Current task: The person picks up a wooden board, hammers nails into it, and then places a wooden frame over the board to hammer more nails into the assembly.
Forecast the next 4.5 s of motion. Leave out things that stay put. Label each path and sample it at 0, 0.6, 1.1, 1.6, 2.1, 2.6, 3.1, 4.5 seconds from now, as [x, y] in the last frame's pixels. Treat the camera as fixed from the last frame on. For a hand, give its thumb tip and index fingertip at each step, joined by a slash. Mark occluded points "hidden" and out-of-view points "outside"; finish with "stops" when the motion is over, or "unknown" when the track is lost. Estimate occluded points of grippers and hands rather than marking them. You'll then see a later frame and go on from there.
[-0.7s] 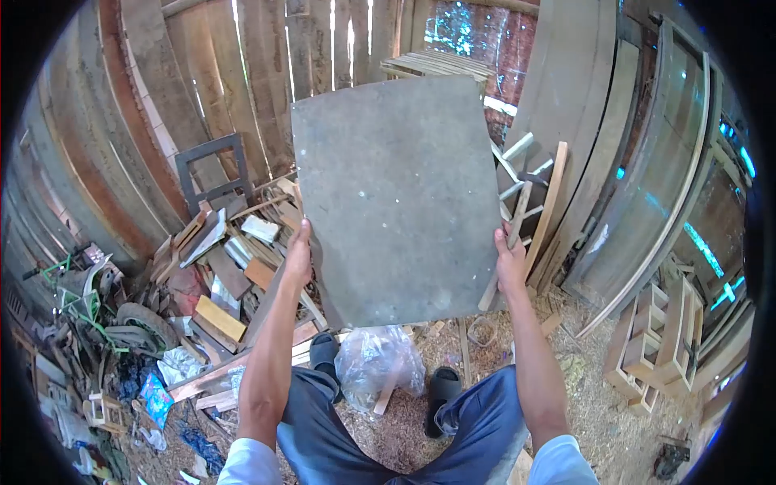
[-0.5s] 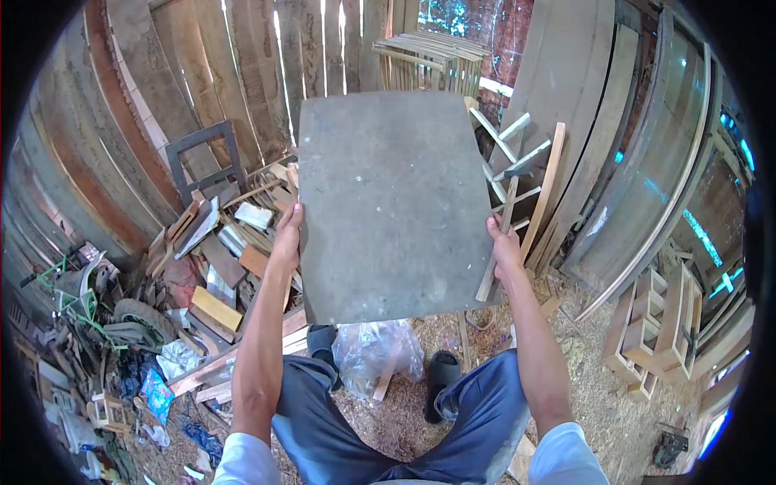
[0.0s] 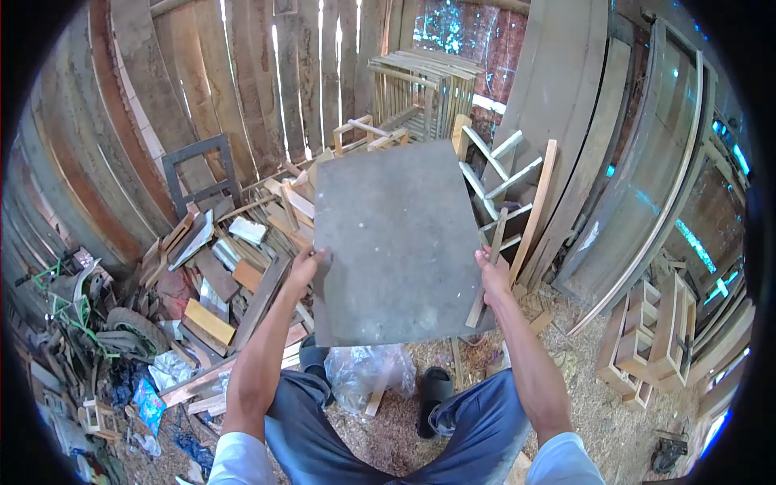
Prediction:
grey board with wooden frame: [398, 242] [356, 190] [376, 171] [385, 187] [389, 263] [402, 286] [401, 290] [410, 272]
hammer with wooden handle: [490, 262] [483, 217] [510, 217] [501, 255] [515, 242] [496, 265] [489, 286] [490, 274]
left hand: [324, 250]/[321, 247] [316, 230]/[313, 239] [287, 202]/[274, 202] [270, 207]/[284, 200] [276, 215]/[292, 206] [329, 264]/[339, 277] [332, 281]/[330, 282] [347, 273]/[340, 273]
right hand: [476, 252]/[479, 248] [462, 240]/[470, 216] [486, 232]/[492, 215] [491, 239]/[489, 235] [506, 241]/[487, 243] [479, 274]/[475, 266] [477, 278]/[473, 274] [479, 262]/[481, 263]

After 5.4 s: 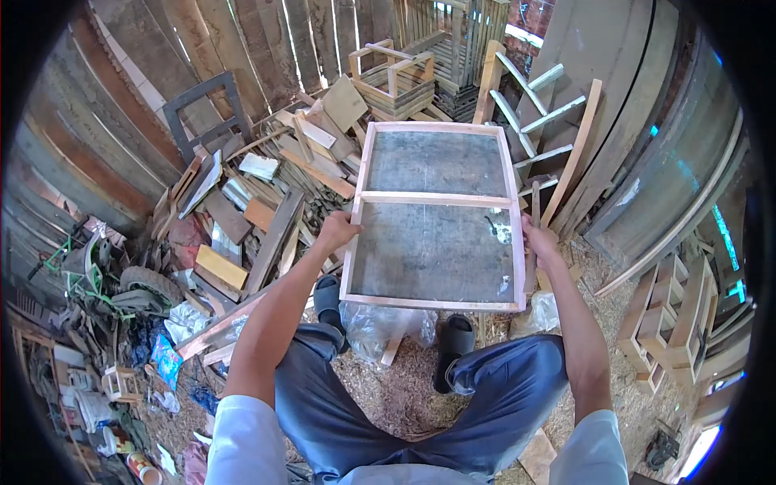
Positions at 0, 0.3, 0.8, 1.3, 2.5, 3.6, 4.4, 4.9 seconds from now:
grey board with wooden frame: [435, 211] [437, 210] [438, 203] [437, 202] [437, 197] [436, 186] [433, 185] [338, 159]
hammer with wooden handle: [535, 228] [527, 229] [530, 221] [530, 228] [529, 227] [521, 210] [508, 217] [444, 175]
left hand: [362, 228]/[354, 222] [361, 227]/[356, 220] [367, 221]/[362, 213] [362, 213]/[353, 216] [357, 202]/[357, 222] [363, 202]/[355, 198] [361, 215]/[351, 226] [261, 205]/[262, 225]
right hand: [522, 216]/[519, 216] [514, 222]/[516, 221] [515, 212]/[519, 209] [517, 219]/[518, 218] [517, 213]/[517, 215] [511, 203]/[516, 202] [507, 223]/[515, 196] [431, 179]/[442, 162]

